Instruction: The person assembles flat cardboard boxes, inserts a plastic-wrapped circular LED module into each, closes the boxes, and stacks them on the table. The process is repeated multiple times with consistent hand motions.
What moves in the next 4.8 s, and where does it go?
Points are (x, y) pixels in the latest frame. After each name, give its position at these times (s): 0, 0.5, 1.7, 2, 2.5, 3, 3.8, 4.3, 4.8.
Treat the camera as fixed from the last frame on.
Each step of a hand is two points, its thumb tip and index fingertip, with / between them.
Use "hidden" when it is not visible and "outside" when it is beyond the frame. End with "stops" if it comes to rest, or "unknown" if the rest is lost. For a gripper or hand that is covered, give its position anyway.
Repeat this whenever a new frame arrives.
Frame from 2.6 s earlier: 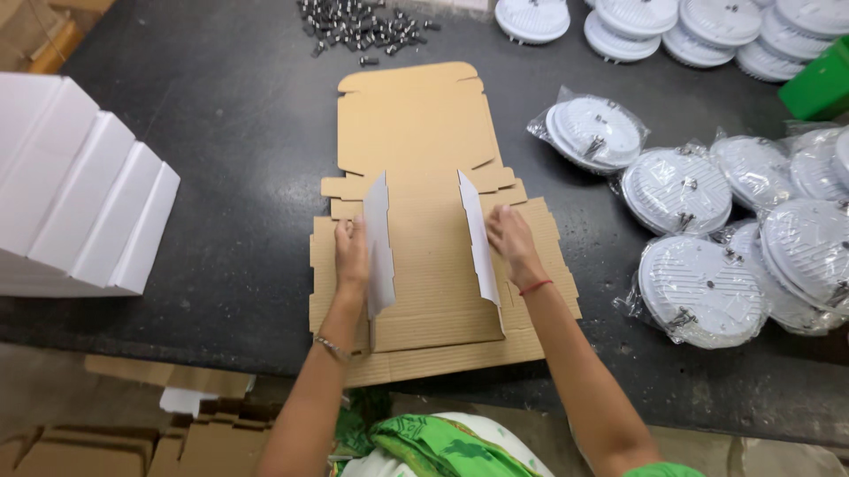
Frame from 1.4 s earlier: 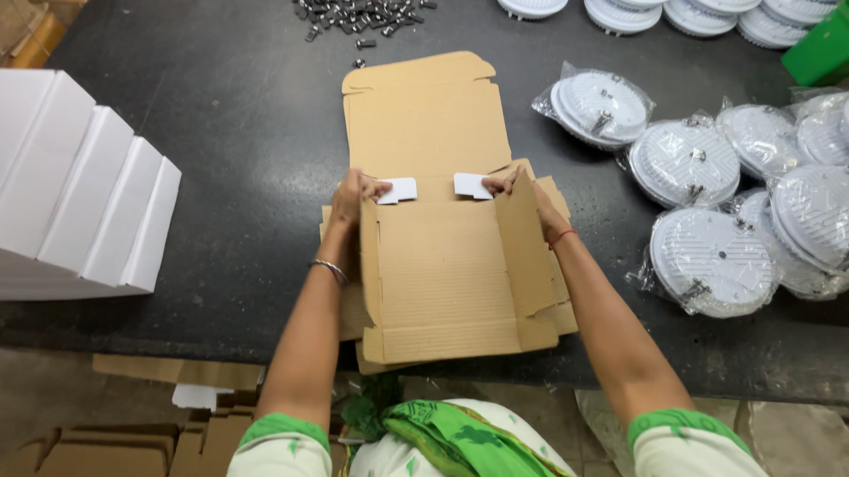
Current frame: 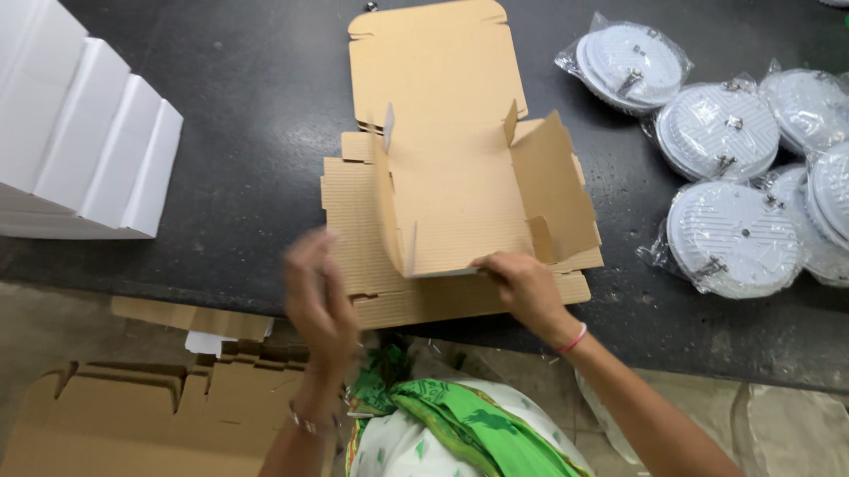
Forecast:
white folding cardboard box: (458, 192) (456, 200) (466, 205) (485, 173) (491, 172) (431, 182) (415, 167) (449, 179) (446, 178)
left hand: (338, 250)/(341, 226) (362, 103)/(394, 125) (393, 182)/(368, 159) (430, 254)/(418, 248) (483, 237)/(466, 231) (351, 159)/(375, 119) (402, 241)/(406, 241) (441, 256)/(444, 254) (444, 220)/(436, 199)
right hand: (491, 277)/(475, 265) (489, 279)/(476, 269) (420, 283)/(431, 248) (496, 257)/(488, 242) (490, 245)/(503, 240) (523, 255)/(510, 232) (485, 228)/(456, 204) (529, 245)/(508, 235) (509, 211)/(488, 205)

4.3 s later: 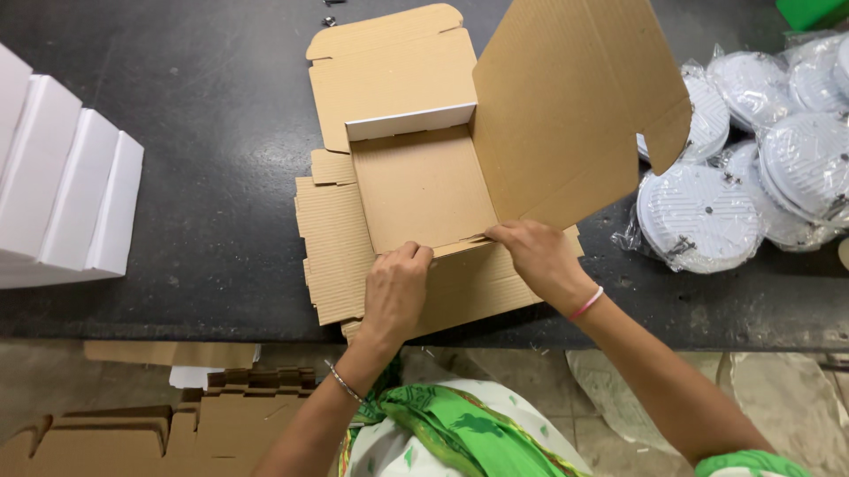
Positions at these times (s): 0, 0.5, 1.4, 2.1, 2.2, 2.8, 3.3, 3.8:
white folding cardboard box: (424, 186) (422, 183) (423, 185) (415, 205) (420, 207) (427, 194) stops
plastic-wrapped round LED module: (699, 216) (699, 216) (699, 216) (697, 227) (694, 233) (434, 194) (422, 201) (422, 201)
left hand: (425, 262)/(428, 259) (424, 226)/(414, 206) (436, 245)/(423, 250) (476, 281)/(463, 230) (480, 279)/(467, 231) (349, 236)/(326, 207) (326, 55)/(280, 5) (361, 128)/(348, 78)
right hand: (509, 242)/(488, 234) (486, 210)/(466, 206) (446, 252)/(455, 239) (638, 284)/(651, 256) (633, 291)/(644, 261) (453, 257)/(445, 223) (528, 74)/(555, 42) (507, 115)/(512, 95)

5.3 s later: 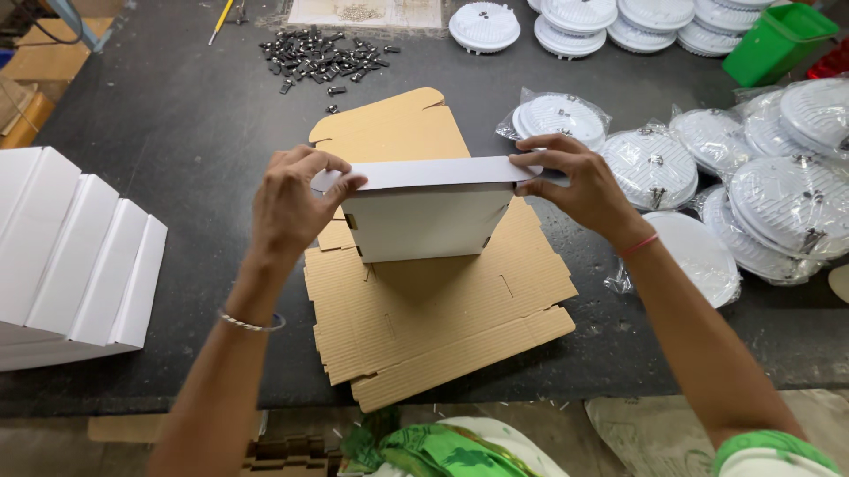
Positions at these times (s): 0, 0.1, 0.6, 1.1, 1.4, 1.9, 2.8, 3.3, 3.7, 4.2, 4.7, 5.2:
white folding cardboard box: (427, 209) (428, 210) (425, 201) (432, 197) (428, 201) (427, 200) (447, 309) (103, 211) outside outside outside outside
stack of closed white boxes: (77, 262) (77, 262) (77, 262) (77, 262) (77, 262) (77, 262) (77, 262) (77, 262) (77, 262) (77, 262) (77, 262) (14, 282)
left hand: (363, 185)/(345, 172) (357, 187)/(344, 169) (339, 138)/(342, 146) (350, 138)/(350, 140) (350, 168)/(349, 157) (367, 203)/(356, 194) (422, 374)/(392, 362) outside outside outside outside outside
right hand: (516, 185)/(513, 162) (522, 178)/(517, 160) (518, 149)/(517, 141) (524, 163)/(521, 148) (517, 180)/(513, 154) (510, 207)/(515, 178) (522, 290)/(507, 282) (245, 172)/(243, 104) outside/(48, 112) (6, 130)/(57, 123) (120, 160)/(137, 164) (141, 181)/(145, 188)

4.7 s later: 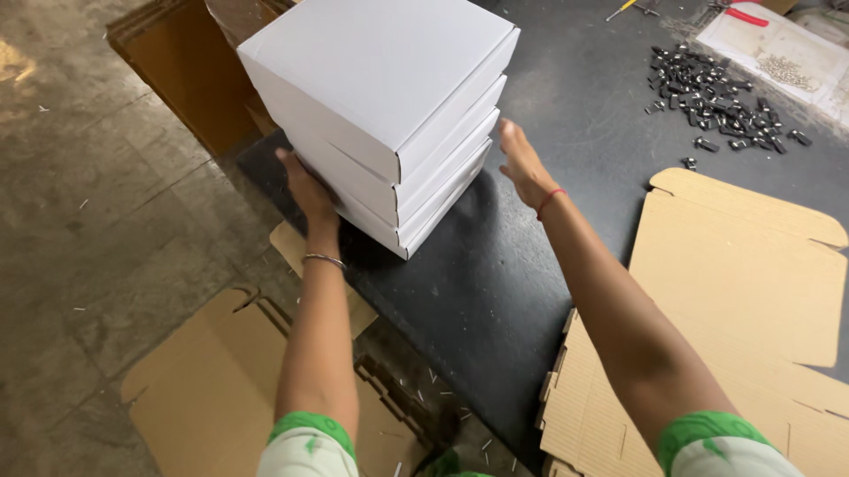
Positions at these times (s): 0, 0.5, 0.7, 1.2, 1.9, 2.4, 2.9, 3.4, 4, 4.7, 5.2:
white folding cardboard box: (381, 73) (392, 85) (385, 78) (347, 65) (342, 75) stops
white folding cardboard box: (716, 358) (716, 358) (716, 358) (716, 358) (716, 358) (716, 358) (684, 422) (705, 424) (671, 406) (695, 393) (677, 395)
stack of closed white boxes: (401, 179) (403, 182) (393, 179) (372, 168) (390, 163) stops
pile of flat cardboard blanks: (710, 367) (710, 367) (710, 367) (710, 367) (710, 367) (710, 367) (673, 428) (694, 428) (663, 415) (695, 433) (695, 433)
left hand: (264, 138)/(311, 138) (279, 152)/(311, 151) (268, 139)/(303, 142) (268, 137)/(261, 113) (287, 152)/(255, 120) (259, 167)/(242, 146) (520, 400)/(506, 367) (516, 399)/(506, 369) (519, 399)/(499, 370) (586, 422)/(576, 369) (627, 432)/(622, 380)
right hand: (504, 109)/(496, 110) (493, 130)/(478, 130) (484, 133)/(472, 132) (467, 116)/(467, 98) (470, 91)/(456, 81) (485, 115)/(501, 86) outside/(679, 455) (585, 410)/(600, 359) outside outside (679, 447)/(686, 420)

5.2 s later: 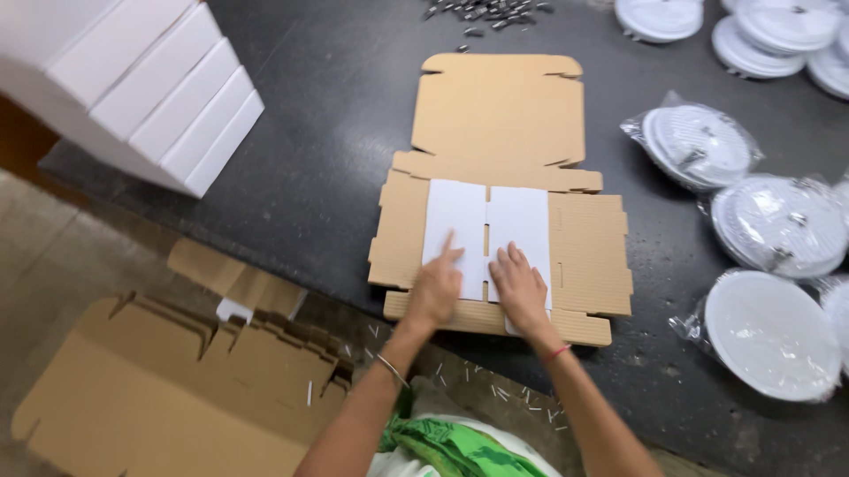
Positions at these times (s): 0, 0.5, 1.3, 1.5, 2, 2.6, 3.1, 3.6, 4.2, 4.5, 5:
white folding cardboard box: (488, 225) (488, 237) (479, 235) (479, 235) (495, 230) (506, 229) (497, 234) (504, 237) (499, 246) (511, 230) (540, 225)
left hand: (455, 264)/(446, 231) (441, 187)/(424, 170) (445, 147)/(448, 162) (422, 146)/(428, 157) (440, 349)/(429, 313) (371, 261)/(381, 243) (420, 145)/(452, 160) (436, 196)/(429, 163) (437, 214)/(425, 191) (437, 229)/(421, 214) (493, 279)/(494, 266)
right hand: (501, 263)/(510, 245) (547, 214)/(562, 206) (546, 172)/(534, 191) (604, 177)/(570, 194) (504, 373)/(510, 360) (509, 314)/(500, 304) (516, 316)/(508, 307) (505, 328)/(463, 295) (467, 332)/(479, 312) (484, 303)/(481, 277) (512, 299)/(522, 287)

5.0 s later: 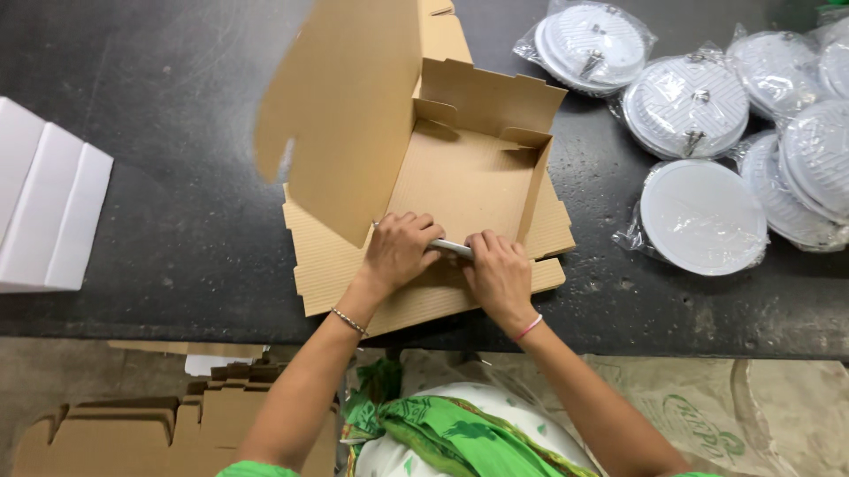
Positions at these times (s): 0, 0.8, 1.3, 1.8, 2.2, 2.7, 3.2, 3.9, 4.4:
white folding cardboard box: (464, 186) (419, 215) (433, 197) (427, 191) (427, 188) (426, 198) (394, 206) (409, 197) (417, 187)
plastic-wrapped round LED module: (702, 217) (702, 217) (702, 217) (702, 217) (702, 217) (702, 217) (702, 217) (669, 213) (421, 198)
left hand: (441, 252)/(436, 239) (384, 217)/(373, 203) (430, 276)/(429, 279) (445, 271)/(438, 269) (434, 254)/(426, 223) (456, 261)/(446, 263) (501, 265)/(470, 211) (428, 265)/(416, 237) (334, 208)/(314, 188)
right hand: (466, 264)/(471, 249) (527, 241)/(495, 212) (537, 247)/(517, 229) (521, 221)/(499, 218) (507, 212)/(471, 189) (478, 256)/(478, 239) (529, 206)/(557, 167) (725, 150)/(716, 152) (454, 133)/(449, 132)

